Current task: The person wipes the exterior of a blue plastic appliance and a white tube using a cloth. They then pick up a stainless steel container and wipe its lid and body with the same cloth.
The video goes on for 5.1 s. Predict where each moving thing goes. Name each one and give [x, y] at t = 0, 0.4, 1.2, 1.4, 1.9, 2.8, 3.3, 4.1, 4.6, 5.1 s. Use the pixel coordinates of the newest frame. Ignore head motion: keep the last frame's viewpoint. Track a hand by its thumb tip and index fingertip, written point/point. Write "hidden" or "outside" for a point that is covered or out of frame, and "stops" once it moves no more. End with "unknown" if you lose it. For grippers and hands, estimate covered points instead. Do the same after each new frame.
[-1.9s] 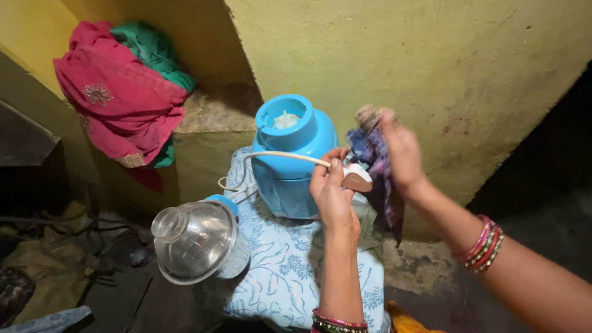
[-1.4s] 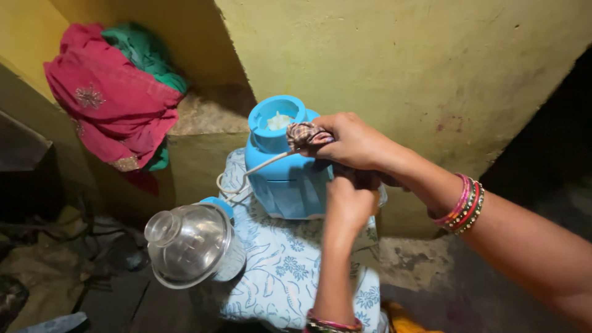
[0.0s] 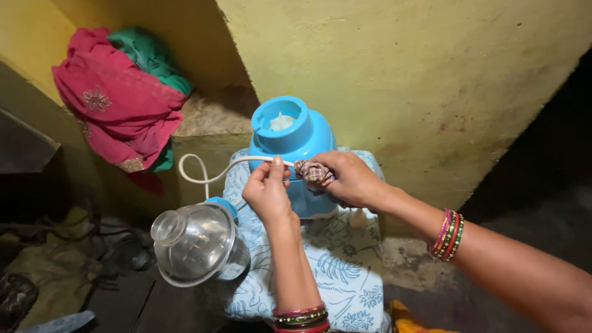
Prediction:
checkered purple and brown cloth: [316, 173] [320, 176] [344, 139] [344, 134] [347, 149] [330, 136] [326, 150] [306, 152] [297, 159] [295, 157]
white power cord with plug: [250, 159] [242, 167] [255, 137] [261, 115] [266, 129] [273, 132] [241, 144] [252, 126] [244, 121] [246, 135]
left hand: [276, 158]/[281, 164] [260, 160]/[269, 162] [243, 137]/[255, 143] [247, 120]/[256, 129] [277, 116]/[279, 125] [306, 123]/[307, 132] [200, 143]/[215, 149] [277, 126]/[276, 134] [267, 130]/[271, 149] [264, 134]/[271, 150]
right hand: [320, 180]/[307, 165] [326, 177]/[312, 164] [329, 136]/[328, 129] [328, 119]/[328, 114] [332, 136]/[335, 127] [329, 143]/[329, 126] [329, 155]/[326, 144] [321, 161]/[304, 142] [304, 164]/[291, 149] [301, 159]/[288, 146]

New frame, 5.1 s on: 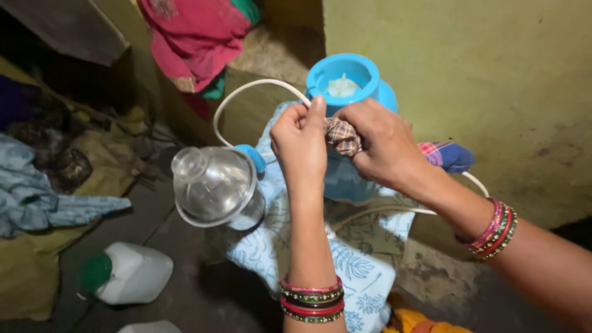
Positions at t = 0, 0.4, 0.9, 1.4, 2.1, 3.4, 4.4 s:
checkered purple and brown cloth: [343, 136] [346, 144] [350, 150] [350, 142] [353, 157] [263, 136] [314, 200]
white power cord with plug: [296, 93] [299, 111] [317, 124] [323, 128] [322, 133] [288, 235] [322, 229]
left hand: [317, 98]/[319, 119] [312, 103]/[319, 126] [298, 103]/[317, 117] [306, 107]/[322, 123] [303, 110]/[320, 125] [280, 135]/[275, 136] [278, 148]/[262, 132]
right hand: [350, 140]/[340, 120] [353, 148]/[346, 130] [355, 153]/[349, 136] [350, 147]/[348, 131] [349, 157]/[350, 128] [268, 152]/[242, 123] [302, 180]/[285, 161]

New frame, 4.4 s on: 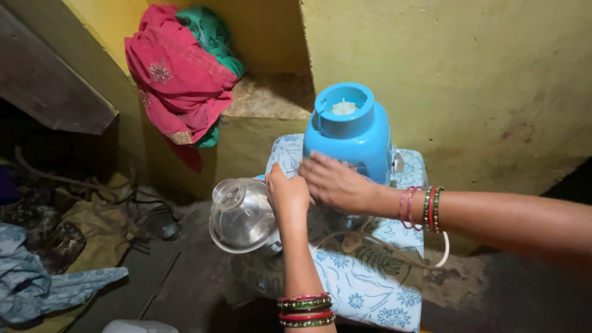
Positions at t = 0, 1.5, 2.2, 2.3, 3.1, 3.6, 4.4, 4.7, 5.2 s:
checkered purple and brown cloth: [335, 211] [362, 235] [378, 178] [389, 176] [413, 182] [389, 114] [394, 127] [384, 122] [337, 139]
white power cord with plug: [347, 236] [324, 223] [355, 225] [347, 193] [320, 141] [307, 144] [341, 224] [343, 232] [351, 238]
left hand: [293, 172]/[275, 160] [326, 202]/[326, 196] [334, 157]/[340, 165] [305, 138]/[314, 141] [263, 94]/[277, 95] [281, 119]/[277, 109] [289, 147]/[291, 150] [291, 144]/[292, 143] [283, 132]/[284, 126]
right hand: [320, 196]/[302, 181] [357, 232]/[344, 219] [359, 172]/[350, 154] [370, 172]/[359, 156] [381, 161]/[370, 158] [369, 89]/[377, 80] [379, 97]/[386, 91] [364, 90]/[370, 75] [317, 118]/[323, 102]

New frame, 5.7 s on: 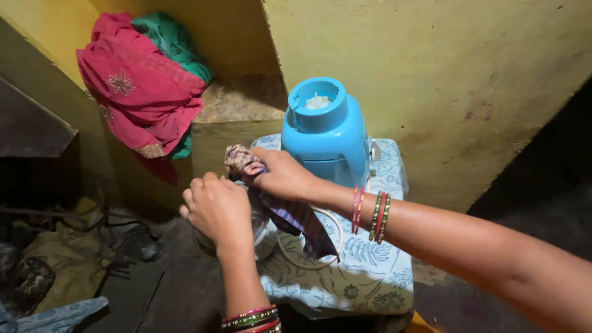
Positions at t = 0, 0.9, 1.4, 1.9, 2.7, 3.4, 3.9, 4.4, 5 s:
checkered purple and brown cloth: [280, 203] [305, 212] [348, 201] [322, 172] [304, 176] [311, 178] [330, 187] [347, 214] [358, 213]
clear domed jar lid: [236, 213] [245, 207] [289, 213] [288, 209] [293, 206] [288, 210] [278, 207] [281, 205] [283, 188]
stainless steel mixer jar: [257, 236] [258, 224] [299, 238] [298, 236] [305, 235] [299, 234] [299, 234] [299, 230] [296, 223]
left hand: [221, 176]/[214, 175] [202, 171]/[212, 188] [244, 183]/[254, 191] [242, 189]/[253, 179] [272, 183]/[271, 172] [298, 192]/[269, 175] [280, 189]/[253, 174] [285, 187]/[257, 174] [265, 172]/[251, 164]
right hand: [250, 178]/[253, 166] [267, 172]/[264, 171] [300, 170]/[296, 163] [298, 152]/[311, 135] [281, 161]/[276, 139] [300, 150]/[297, 136] [323, 167]/[320, 148] [320, 179]/[315, 167] [331, 181]/[323, 166]

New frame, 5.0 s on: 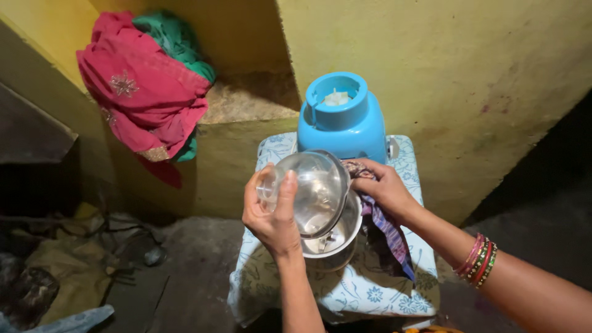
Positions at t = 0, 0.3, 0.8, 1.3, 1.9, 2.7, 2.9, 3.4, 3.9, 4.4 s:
checkered purple and brown cloth: [381, 215] [384, 229] [350, 224] [381, 201] [366, 218] [375, 176] [371, 168] [358, 183] [370, 179] [359, 178]
clear domed jar lid: [307, 192] [292, 193] [289, 192] [280, 181] [327, 159] [367, 160] [364, 163] [354, 164] [360, 179] [356, 174]
stainless steel mixer jar: [329, 231] [329, 226] [314, 223] [300, 204] stops
left hand: [287, 176]/[270, 168] [256, 182]/[257, 173] [250, 181]/[254, 172] [234, 179]/[251, 166] [285, 164]/[306, 149] [320, 141]/[335, 135] [321, 144]/[334, 141] [314, 152]/[324, 146] [317, 156]/[328, 151] [315, 158]/[323, 153]
right hand: [350, 183]/[340, 167] [345, 198]/[342, 180] [323, 194]/[322, 171] [358, 145]/[340, 158] [342, 180]/[327, 155] [379, 199]/[354, 155] [387, 213]/[357, 156] [374, 167]/[337, 166] [384, 236]/[365, 177] [374, 202]/[343, 175]

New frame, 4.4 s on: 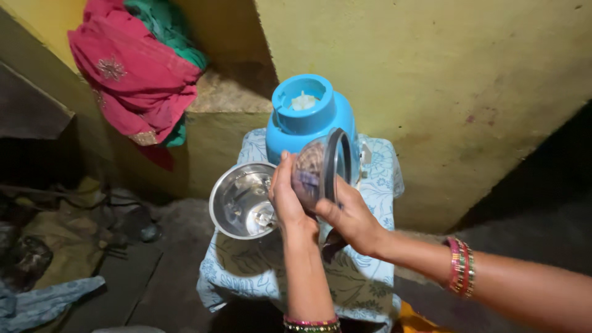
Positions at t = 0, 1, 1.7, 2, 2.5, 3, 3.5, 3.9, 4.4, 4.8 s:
checkered purple and brown cloth: [312, 178] [322, 178] [322, 202] [314, 202] [333, 159] [305, 183] [301, 185] [299, 183] [312, 169] [311, 171]
clear domed jar lid: [321, 174] [329, 181] [314, 176] [310, 176] [294, 177] [304, 181] [306, 184] [314, 182] [314, 169] [312, 173]
left hand: [281, 155]/[292, 151] [287, 161]/[299, 151] [272, 165]/[290, 157] [268, 159]/[286, 153] [259, 174]/[278, 162] [263, 167]/[277, 168] [263, 167]/[279, 167] [269, 153]/[292, 155] stops
right hand: [318, 202]/[302, 174] [330, 233]/[319, 170] [326, 194]/[303, 169] [323, 177]/[296, 176] [364, 120]/[341, 126] [294, 182]/[291, 164] [312, 174]/[295, 171] [317, 201]/[299, 173] [307, 187]/[299, 168] [322, 178]/[303, 172]

